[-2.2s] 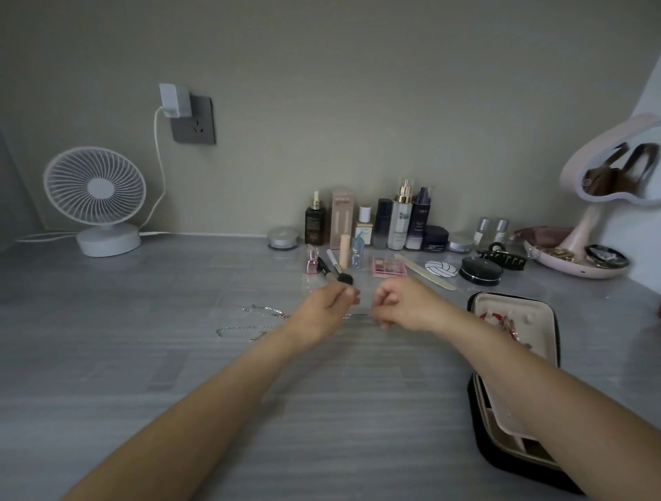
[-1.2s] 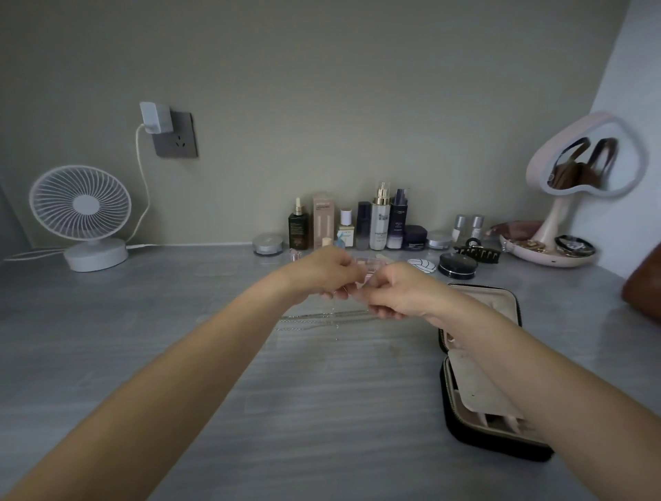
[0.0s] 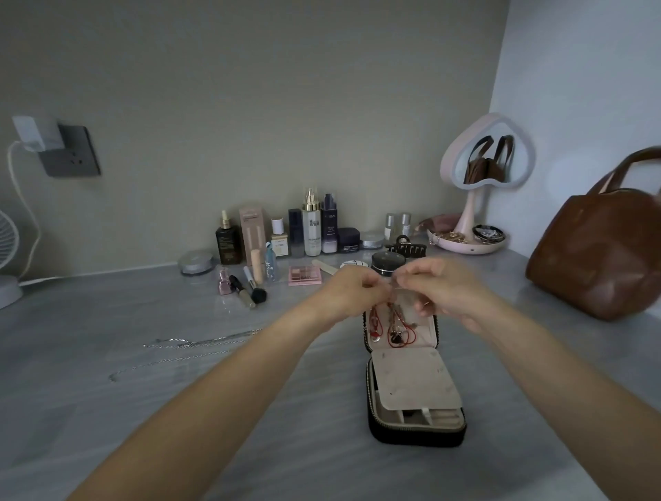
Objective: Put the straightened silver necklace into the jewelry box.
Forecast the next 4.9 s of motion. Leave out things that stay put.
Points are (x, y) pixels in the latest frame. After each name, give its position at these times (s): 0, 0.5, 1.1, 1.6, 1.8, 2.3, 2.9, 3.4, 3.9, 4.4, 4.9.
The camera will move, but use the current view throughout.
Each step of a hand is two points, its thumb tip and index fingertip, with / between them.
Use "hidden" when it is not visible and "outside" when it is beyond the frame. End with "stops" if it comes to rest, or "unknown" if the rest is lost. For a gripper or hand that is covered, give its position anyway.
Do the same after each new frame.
thin silver pendant necklace: (393, 300) (393, 314) (391, 314) (387, 312) (381, 314) (383, 312) (383, 313) (384, 315) (384, 322) stops
bunch of silver chain necklaces: (212, 344) (212, 344) (212, 344) (212, 344) (212, 344) (212, 344) (212, 344) (212, 344) (212, 344) (212, 344) (245, 342)
left hand: (392, 288)/(396, 300) (396, 290)/(394, 299) (387, 294)/(385, 307) (364, 287)/(361, 276) (382, 313)/(367, 290) (379, 299)/(375, 293) (375, 296)/(369, 292) (376, 293)/(371, 291) (378, 312)/(371, 292) (261, 330)/(257, 320) (250, 342)/(251, 335)
right hand: (396, 282)/(391, 279) (394, 310)/(385, 304) (391, 302)/(390, 304) (387, 291)/(388, 298) (376, 286)/(375, 293) (379, 285)/(384, 290) (376, 289)/(386, 293) (385, 286)/(393, 297) (381, 300)/(391, 307) (318, 291)/(328, 299) (299, 290)/(314, 305)

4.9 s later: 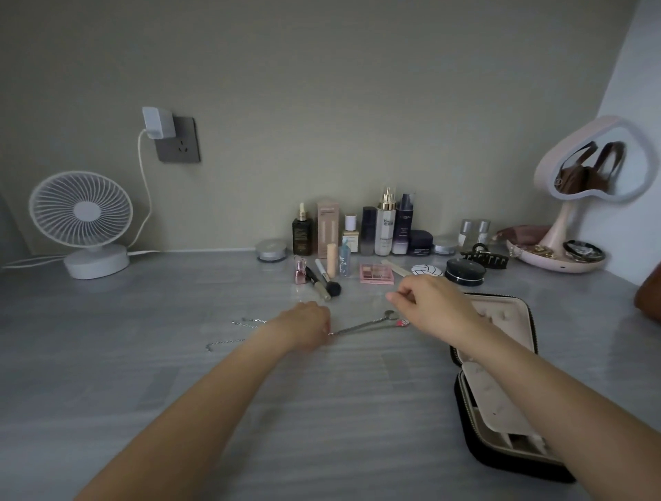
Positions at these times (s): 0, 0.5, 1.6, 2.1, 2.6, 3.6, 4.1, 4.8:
bunch of silver chain necklaces: (333, 333) (333, 331) (479, 306) (573, 298) (601, 324) (622, 343) (604, 339) (576, 337)
left hand: (328, 333)/(327, 326) (329, 322)/(328, 324) (411, 244)/(445, 298) (486, 283)/(490, 302) (511, 282)/(516, 303) (518, 300)/(502, 314) (515, 320)/(485, 277) (502, 307)/(483, 292)
right hand: (388, 289)/(401, 305) (349, 318)/(340, 304) (428, 245)/(431, 248) (518, 266)/(527, 269) (510, 311)/(521, 324) (509, 321)/(504, 311) (512, 312)/(517, 318) (514, 297)/(514, 296)

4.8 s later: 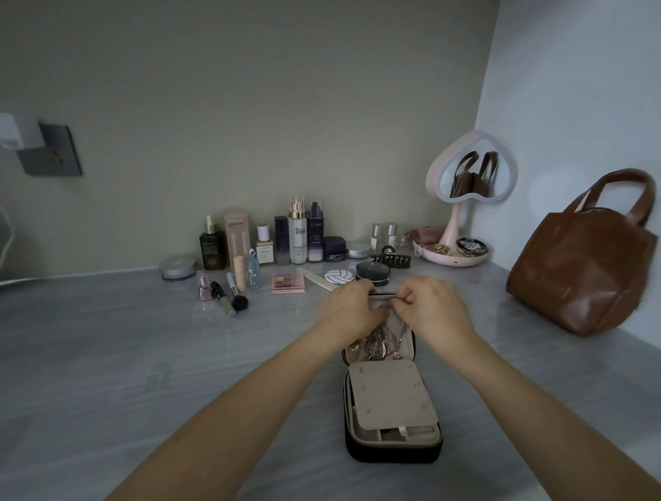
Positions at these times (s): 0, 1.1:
right hand: (394, 295)/(396, 294) (388, 315)/(399, 323)

